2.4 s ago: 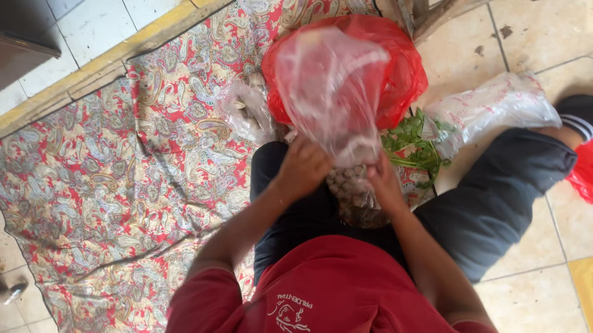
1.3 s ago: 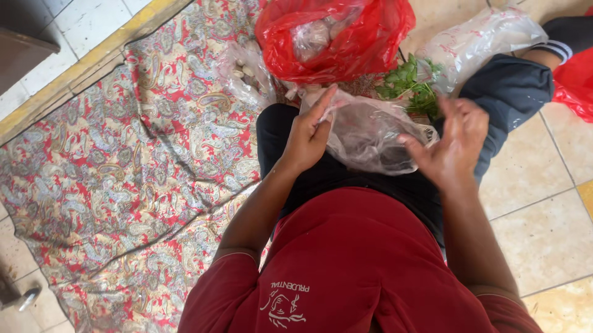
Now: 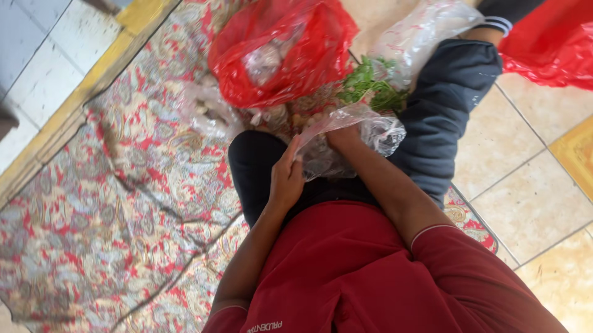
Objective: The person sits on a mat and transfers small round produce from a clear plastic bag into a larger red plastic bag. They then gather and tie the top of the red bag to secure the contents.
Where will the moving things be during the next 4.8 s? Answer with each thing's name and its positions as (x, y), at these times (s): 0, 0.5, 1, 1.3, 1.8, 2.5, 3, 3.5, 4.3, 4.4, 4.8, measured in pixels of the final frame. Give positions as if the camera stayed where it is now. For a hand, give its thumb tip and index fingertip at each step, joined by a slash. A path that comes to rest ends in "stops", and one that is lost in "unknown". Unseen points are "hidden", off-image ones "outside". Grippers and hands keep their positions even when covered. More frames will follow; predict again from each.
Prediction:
large clear plastic bag: (352, 141) (353, 131) (329, 130) (257, 127) (260, 131) (340, 136) (372, 152) (367, 146) (351, 153) stops
knotted bag of small round produce: (333, 145) (333, 145) (333, 145) (333, 145) (337, 142) (393, 181) (368, 159) (358, 147) (351, 153) stops
small yellow packet: hidden hidden (482, 166) (482, 175) (481, 192) stops
left hand: (300, 158)/(297, 134) (300, 152)/(296, 129) (273, 145)/(268, 129) (221, 152)/(206, 136) (270, 167)/(250, 133) (351, 158)/(377, 122) (334, 191)/(335, 152) (319, 160)/(310, 123) (263, 126)/(249, 123) (241, 121)/(222, 123) (208, 124)/(194, 114)
right hand: (323, 124)/(324, 119) (332, 147)/(331, 140) (487, 166)/(492, 166) (451, 136)/(468, 129) (352, 142)/(353, 136) (435, 157)/(417, 154) (384, 119)/(370, 112) (374, 130)/(367, 124) (421, 152)/(431, 144) (424, 156)/(436, 147) (434, 152)/(445, 145)

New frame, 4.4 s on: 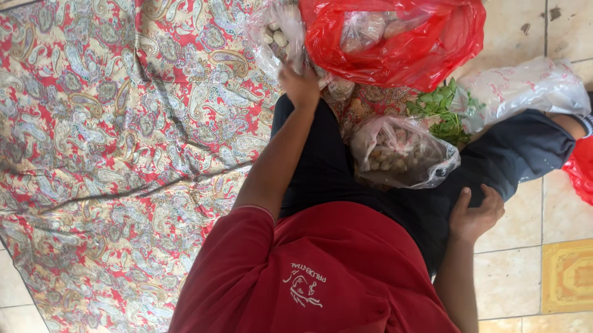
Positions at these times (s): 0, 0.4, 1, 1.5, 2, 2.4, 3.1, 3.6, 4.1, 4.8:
clear bag of pale oblong pieces: (278, 39) (279, 37) (399, 89) (539, 149) (551, 219) (553, 323) (478, 248) (457, 193) (451, 167) (545, 157)
left hand: (309, 67)/(289, 59) (273, 52)/(264, 34) (359, 12)/outside (430, 19)/(436, 16) outside (489, 234)/(546, 166) (471, 202)/(485, 194) (423, 158)/(430, 150) (432, 165)/(433, 135) (479, 167)/(464, 203)
right hand: (465, 189)/(480, 186) (474, 190)/(489, 188) (448, 122)/(458, 104) outside outside (580, 170)/(539, 175) outside (432, 198)/(413, 177) (441, 172)/(438, 171) (440, 201)/(425, 206)

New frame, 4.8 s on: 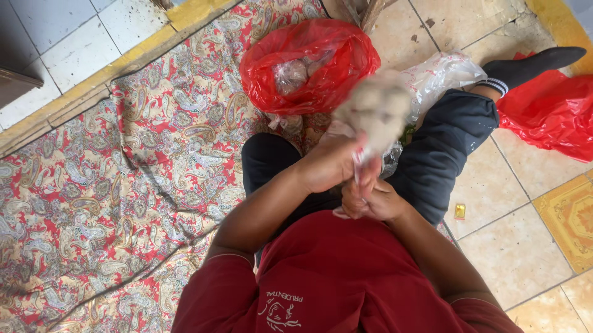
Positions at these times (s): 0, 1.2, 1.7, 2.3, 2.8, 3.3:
clear bag of pale oblong pieces: (375, 111) (321, 147) (302, 142) (317, 159) (318, 163) (377, 182)
left hand: (361, 139)/(369, 171) (330, 157)/(322, 167) (315, 150)/(329, 143) (357, 152)/(355, 152) (358, 180)/(361, 176) (378, 203)/(380, 189)
right hand: (361, 180)/(354, 189) (334, 153)/(335, 149) (323, 162)/(322, 151) (345, 153)/(341, 142) (353, 179)/(349, 163) (398, 194)/(397, 191)

